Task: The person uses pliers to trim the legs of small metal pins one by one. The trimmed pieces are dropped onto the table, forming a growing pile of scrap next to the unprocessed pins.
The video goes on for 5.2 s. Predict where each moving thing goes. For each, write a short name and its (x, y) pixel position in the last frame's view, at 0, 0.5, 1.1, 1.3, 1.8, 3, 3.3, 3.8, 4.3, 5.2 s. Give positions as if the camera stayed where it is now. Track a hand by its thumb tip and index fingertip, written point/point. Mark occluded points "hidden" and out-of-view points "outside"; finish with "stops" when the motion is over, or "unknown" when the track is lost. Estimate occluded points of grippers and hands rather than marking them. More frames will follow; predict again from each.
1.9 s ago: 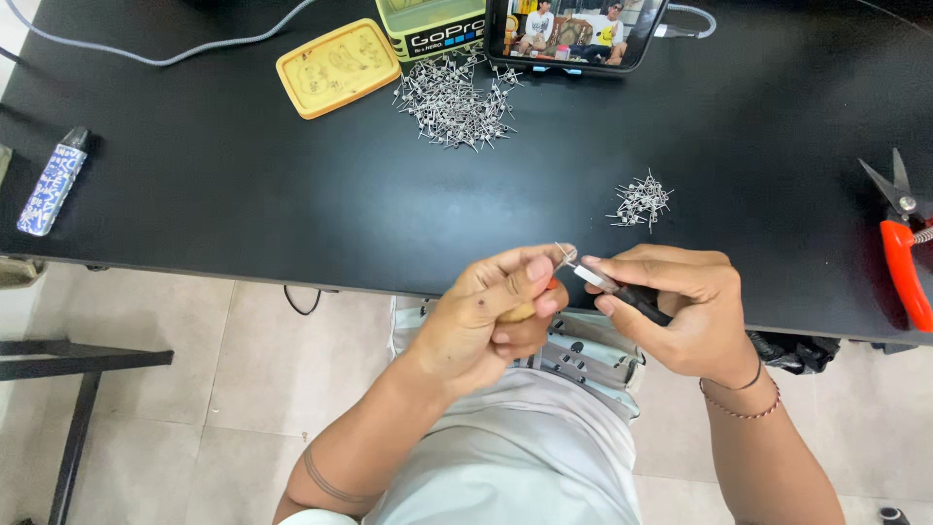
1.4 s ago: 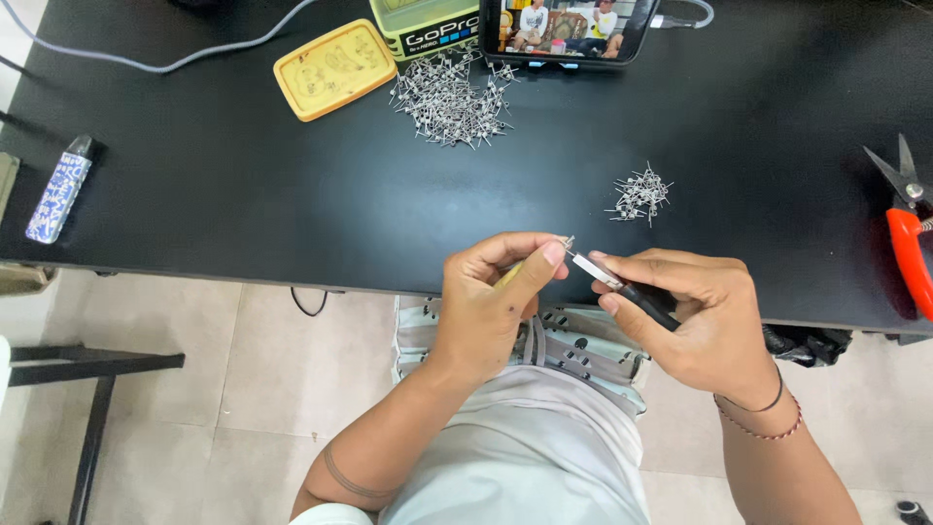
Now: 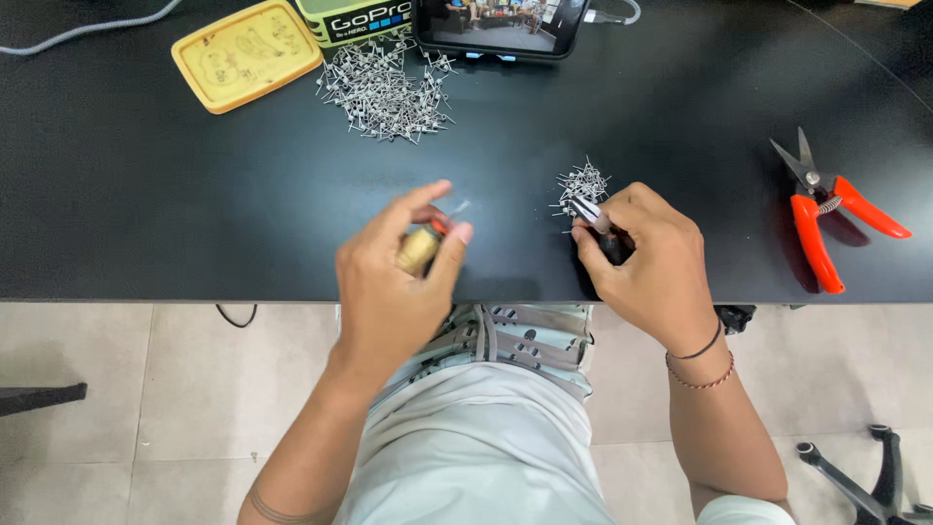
black-handled pliers: (605, 232) (625, 260) (563, 275) (559, 276) (556, 276) (551, 269) (555, 267) (552, 264) (556, 268) (564, 278)
yellow-handled awl: (423, 245) (489, 287) (441, 273) (445, 274) (448, 268) (444, 268) (445, 266) (447, 253) (462, 246) (458, 284)
small metal pin: hidden (551, 249) (497, 231) (507, 236) (503, 234) (496, 227) (497, 224) (495, 214) (499, 219) (510, 245)
left hand: (462, 228)/(447, 190) (538, 278)/(539, 241) (486, 243)/(495, 233) (494, 249)/(500, 237) (491, 232)/(480, 254) (492, 253)/(495, 224) (494, 249)/(497, 223) (480, 227)/(486, 202) (482, 227)/(490, 211) (489, 263)/(508, 244)
right hand: (583, 225)/(606, 245) (558, 253)/(567, 251) (541, 279)/(538, 236) (537, 278)/(536, 240) (536, 288)/(531, 244) (528, 273)/(527, 233) (531, 279)/(529, 235) (531, 275)/(527, 235) (539, 277)/(533, 239) (542, 280)/(536, 248)

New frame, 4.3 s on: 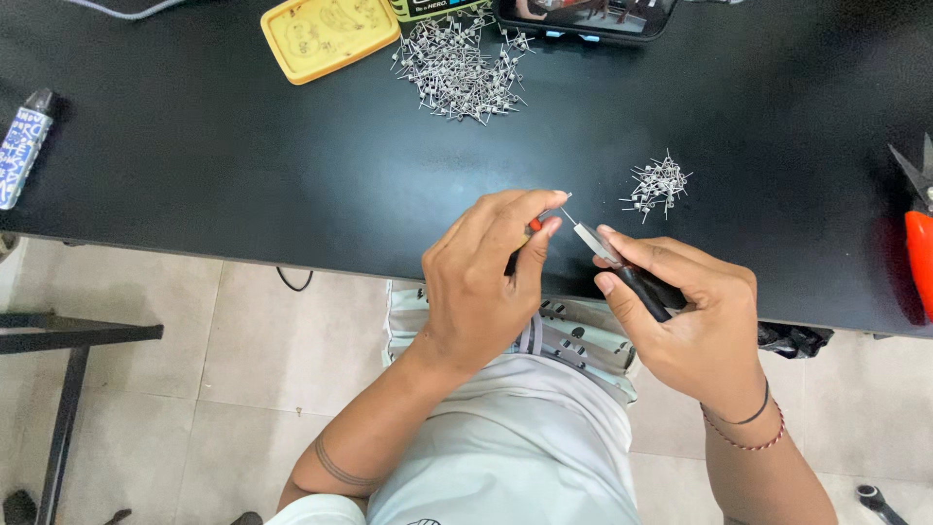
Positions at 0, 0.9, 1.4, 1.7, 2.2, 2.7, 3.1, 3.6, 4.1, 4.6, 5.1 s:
black-handled pliers: (621, 267) (628, 278) (631, 277) (632, 276) (647, 284) (632, 280) (612, 271) (699, 240) (674, 241) (706, 263) (658, 278)
yellow-handled awl: (525, 235) (515, 274) (511, 266) (517, 269) (508, 264) (501, 256) (503, 256) (476, 208) (493, 238) (549, 290) (520, 267)
small metal pin: (566, 210) (574, 238) (578, 236) (577, 234) (578, 238) (564, 225) (564, 223) hidden hidden hidden hidden
small metal pin: hidden hidden hidden hidden hidden hidden hidden hidden (639, 238) (627, 246) (589, 238)
left hand: (548, 217)/(558, 200) (550, 256)/(571, 237) (558, 250)/(575, 235) (572, 253)/(573, 218) (563, 239)/(573, 236) (552, 227)/(558, 223) (555, 229)/(560, 222) (511, 185)/(477, 105) (532, 221)/(522, 179) (606, 285)/(616, 251) (580, 248)/(583, 236)
right hand: (602, 275)/(600, 234) (603, 279)/(601, 243) (606, 281)/(605, 246) (605, 280)/(607, 244) (624, 291)/(617, 247) (609, 268)/(616, 241) (602, 254)/(603, 236) (686, 231)/(673, 231) (657, 232)/(662, 245) (633, 251)/(645, 245) (617, 296)/(645, 253)

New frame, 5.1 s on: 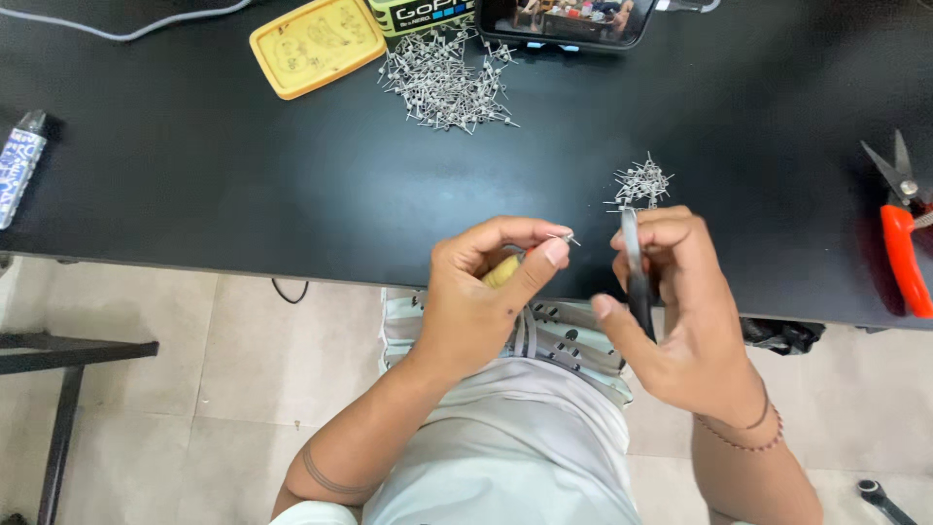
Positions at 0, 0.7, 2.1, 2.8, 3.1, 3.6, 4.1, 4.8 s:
black-handled pliers: (637, 276) (618, 280) (607, 267) (619, 272) (627, 278) (628, 281) (623, 277) (628, 284)
yellow-handled awl: (504, 270) (496, 269) (498, 253) (509, 248) (506, 263) (510, 286) (516, 279) (508, 272)
small metal pin: (570, 239) (561, 237) (553, 216) (558, 219) (567, 232) (568, 245) (570, 237) (572, 245)
left hand: (561, 249)/(564, 238) (550, 245)/(553, 262) (538, 230)/(547, 204) (543, 234)/(549, 208) (557, 252)/(547, 208) (544, 255)/(562, 245) (557, 252)/(562, 233) (558, 249)/(571, 242)
right hand: (600, 295)/(625, 252) (593, 284)/(594, 245) (584, 271)/(583, 242) (599, 281)/(600, 249) (605, 285)/(604, 256) (603, 288)/(603, 261) (602, 283)/(598, 258) (604, 293)/(604, 264)

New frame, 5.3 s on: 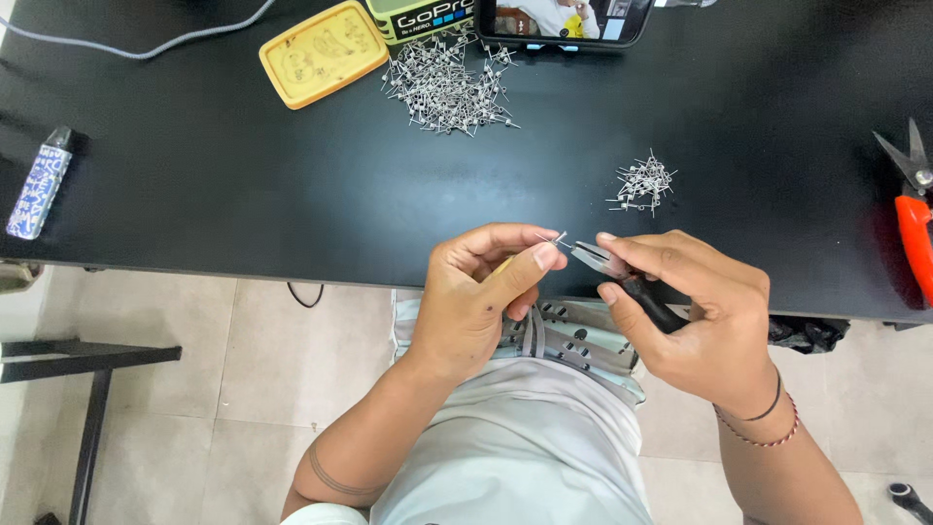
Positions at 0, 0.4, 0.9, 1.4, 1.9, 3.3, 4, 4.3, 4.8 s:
black-handled pliers: (630, 280) (622, 283) (659, 339) (653, 350) (624, 313) (678, 221) (719, 236) (685, 263) (627, 279)
yellow-handled awl: (504, 268) (497, 271) (484, 308) (475, 324) (483, 305) (453, 233) (555, 278) (542, 275) (494, 265)
small metal pin: (563, 241) (562, 245) (540, 311) (543, 294) (546, 278) hidden hidden hidden hidden
small metal pin: hidden hidden hidden hidden hidden hidden (637, 231) (608, 249) (563, 232)
left hand: (546, 250)/(554, 242) (548, 250)/(563, 265) (527, 303)/(534, 302) (522, 306)/(536, 306) (526, 282)/(548, 259) (488, 214)/(483, 192) (616, 263)/(626, 227) (604, 267)/(603, 238) (544, 238)/(559, 228)
right hand: (603, 280)/(603, 243) (597, 286)/(593, 252) (632, 350)/(632, 294) (621, 349)/(622, 300) (595, 306)/(595, 276) (655, 220)/(658, 220) (643, 233)/(648, 220) (619, 254)/(624, 246) (601, 280)/(598, 237)

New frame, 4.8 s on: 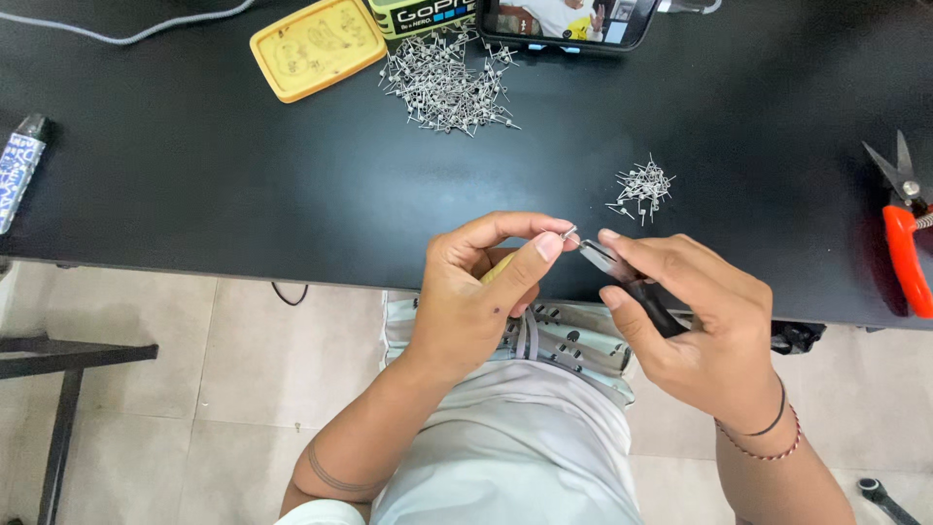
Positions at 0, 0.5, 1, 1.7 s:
left hand: (552, 241)/(566, 230) (563, 240)/(567, 271) (556, 245)/(552, 216) (562, 258)/(568, 230)
right hand: (607, 284)/(606, 240) (608, 285)/(606, 243) (627, 286)/(629, 240) (601, 281)/(606, 238)

